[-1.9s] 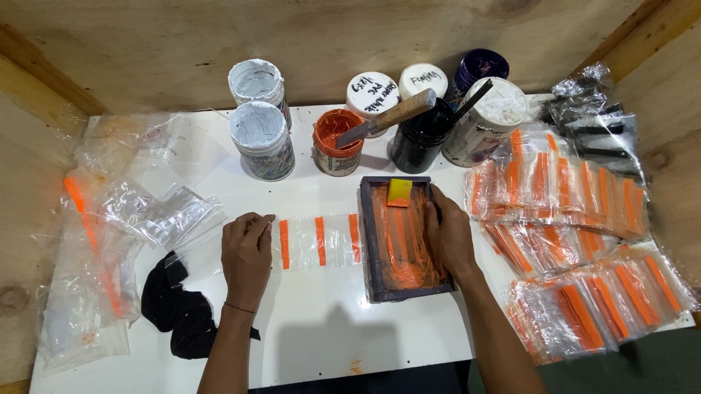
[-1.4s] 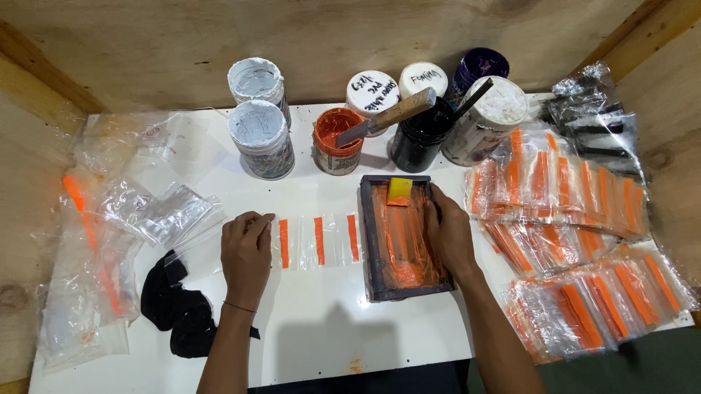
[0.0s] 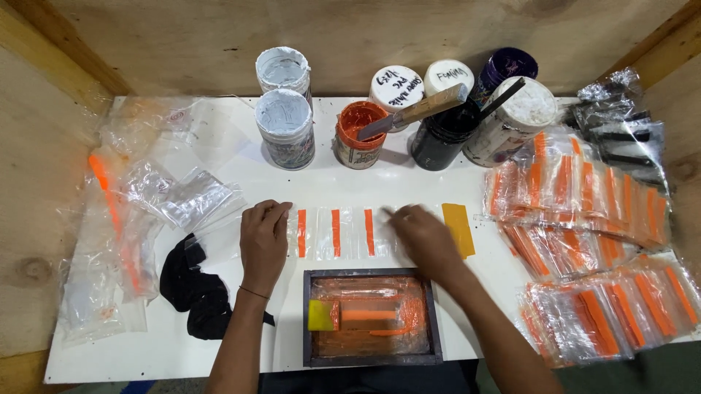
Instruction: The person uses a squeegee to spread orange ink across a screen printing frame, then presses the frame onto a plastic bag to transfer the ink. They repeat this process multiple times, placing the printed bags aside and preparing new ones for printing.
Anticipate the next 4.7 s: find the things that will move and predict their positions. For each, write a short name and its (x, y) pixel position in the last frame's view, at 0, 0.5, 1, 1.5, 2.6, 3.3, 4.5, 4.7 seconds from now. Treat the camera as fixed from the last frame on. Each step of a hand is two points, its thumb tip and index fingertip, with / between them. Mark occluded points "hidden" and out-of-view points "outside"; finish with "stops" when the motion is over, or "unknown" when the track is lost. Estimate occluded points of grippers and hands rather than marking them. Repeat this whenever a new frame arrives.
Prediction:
clear plastic bag strip with four orange stripes: (355, 232) (358, 233) (362, 229) (398, 223) (670, 310) (669, 315) (673, 315) (676, 316)
left hand: (283, 213)/(289, 206) (290, 214)/(289, 211) (287, 219)/(288, 211) (312, 222)/(320, 206) (598, 326)/(601, 306) (611, 334)/(614, 311) (599, 326)/(604, 305) (591, 330)/(604, 308)
right hand: (392, 230)/(387, 218) (434, 218)/(432, 211) (444, 214)/(439, 200) (495, 215)/(492, 202) outside outside outside outside

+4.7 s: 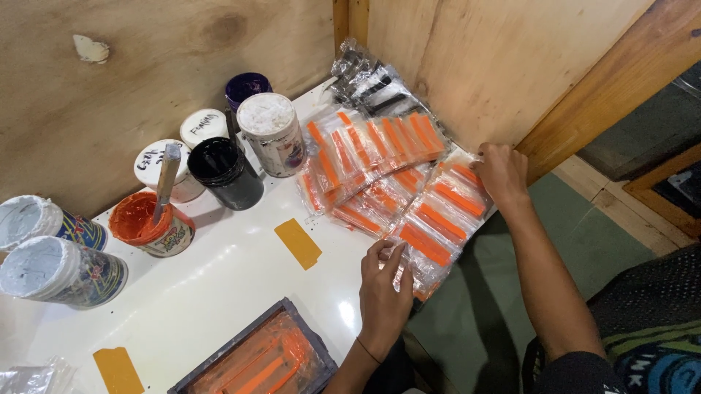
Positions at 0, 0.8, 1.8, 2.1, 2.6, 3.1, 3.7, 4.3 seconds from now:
clear plastic bag strip with four orange stripes: (440, 219) (434, 222) (396, 240) stops
clear plastic bag strip: hidden hidden (123, 317) (107, 336) (107, 349) (135, 344) (177, 326) (199, 302)
left hand: (407, 267)/(405, 244) (409, 274)/(408, 255) (90, 335)/(88, 321) (68, 356)/(67, 341) (68, 390)/(71, 363) (110, 384)/(107, 375) outside (110, 374)/(107, 355)
right hand: (474, 164)/(483, 164) (474, 153)/(478, 161) (159, 317)/(156, 305) (141, 344)/(133, 340) (144, 345)/(140, 349) (162, 336)/(159, 337) (228, 285)/(221, 286) (253, 279)/(241, 258)

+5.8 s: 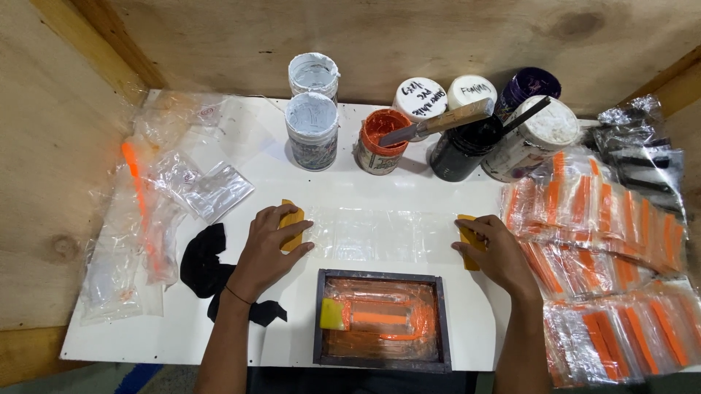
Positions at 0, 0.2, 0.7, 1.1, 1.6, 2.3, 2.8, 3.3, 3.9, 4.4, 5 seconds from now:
dark wooden screen printing frame: (381, 318) (381, 318) (381, 318) (381, 318) (382, 319) (326, 232) stops
small yellow squeegee: (334, 314) (334, 314) (334, 314) (334, 314) (334, 313) (323, 189) (324, 194) stops
left hand: (309, 246)/(312, 225) (309, 246)/(312, 225) (306, 246)/(309, 225) (305, 242)/(307, 224) (296, 227)/(296, 215) (280, 210)/(282, 199) (283, 212)/(286, 204) (284, 214)/(287, 205) (283, 213)/(284, 198) (291, 218)/(286, 196) (287, 219)/(288, 197)
right hand: (460, 248)/(461, 223) (460, 250)/(462, 223) (460, 250)/(462, 224) (446, 242)/(446, 221) (377, 282)/(371, 273) (351, 236)/(365, 225) (349, 241)/(362, 231) (350, 242)/(364, 230) (380, 218)/(382, 214) (395, 207)/(391, 199) (326, 192)/(325, 182)

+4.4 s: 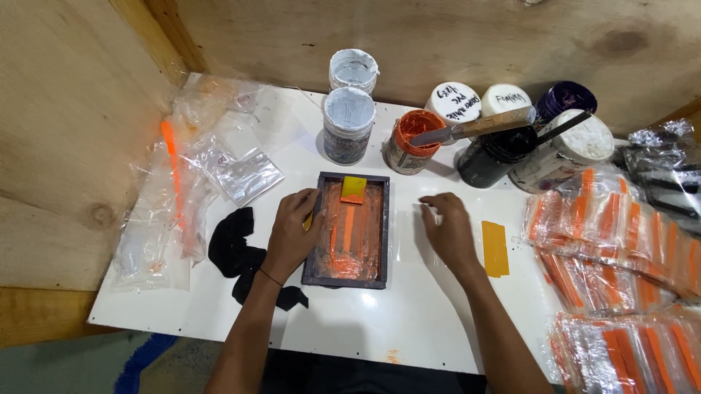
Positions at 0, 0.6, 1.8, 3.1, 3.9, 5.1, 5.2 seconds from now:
small yellow squeegee: (353, 189) (350, 190) (346, 212) (341, 262) (346, 193) (343, 264) (344, 262)
right hand: (423, 208)/(419, 200) (356, 188)/(355, 177) (348, 220)/(348, 216) (355, 270)/(346, 263) (350, 195)/(344, 191) (354, 272)/(345, 266) (352, 269)/(344, 266)

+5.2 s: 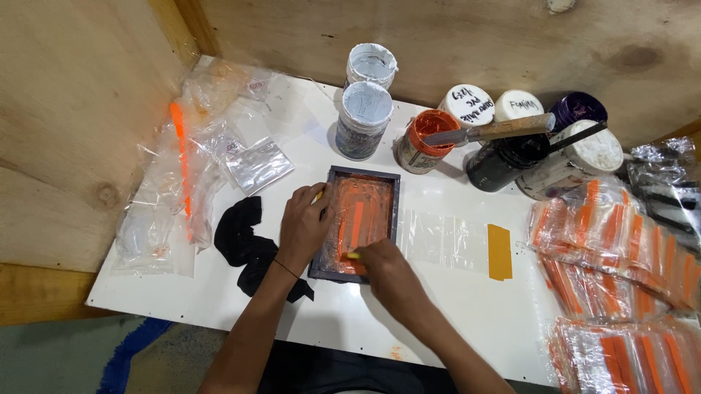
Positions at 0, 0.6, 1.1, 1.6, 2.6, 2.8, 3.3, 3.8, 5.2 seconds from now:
small yellow squeegee: (353, 256) (363, 194) (360, 240) (357, 238) (355, 214) (353, 232) (349, 263) (363, 192) (367, 181)
right hand: (360, 263)/(352, 260) (367, 196)/(364, 195) (367, 253)/(360, 244) (355, 248)/(351, 246) (358, 222)/(356, 216) (359, 244)/(354, 234) (364, 271)/(353, 264) (380, 201)/(365, 188) (425, 231)/(422, 214)

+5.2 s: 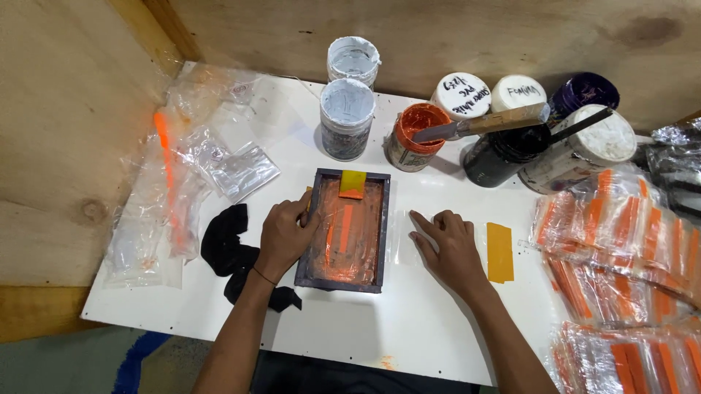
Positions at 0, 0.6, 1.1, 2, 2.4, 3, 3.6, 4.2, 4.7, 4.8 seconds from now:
dark wooden screen printing frame: (345, 230) (343, 228) (342, 229) (359, 241) (362, 243) (420, 227) (393, 230) (376, 234) stops
small yellow squeegee: (352, 184) (350, 180) (349, 180) (366, 188) (369, 193) (426, 178) (403, 182) (382, 188) stops
clear plastic bag strip: (403, 236) (403, 236) (403, 236) (403, 236) (403, 236) (362, 232) (343, 230) (429, 232) stops
left hand: (316, 214)/(310, 194) (313, 210)/(311, 207) (312, 210)/(307, 197) (326, 221)/(320, 195) (331, 223)/(324, 200) (330, 221)/(331, 212) (327, 216)/(330, 207) (334, 225)/(342, 213) stops
right hand: (415, 234)/(412, 216) (415, 235)/(412, 216) (414, 236)/(412, 216) (416, 237)/(420, 207) (398, 248)/(416, 210) (458, 226)/(463, 202) (431, 233)/(443, 206) (411, 233)/(421, 216) stops

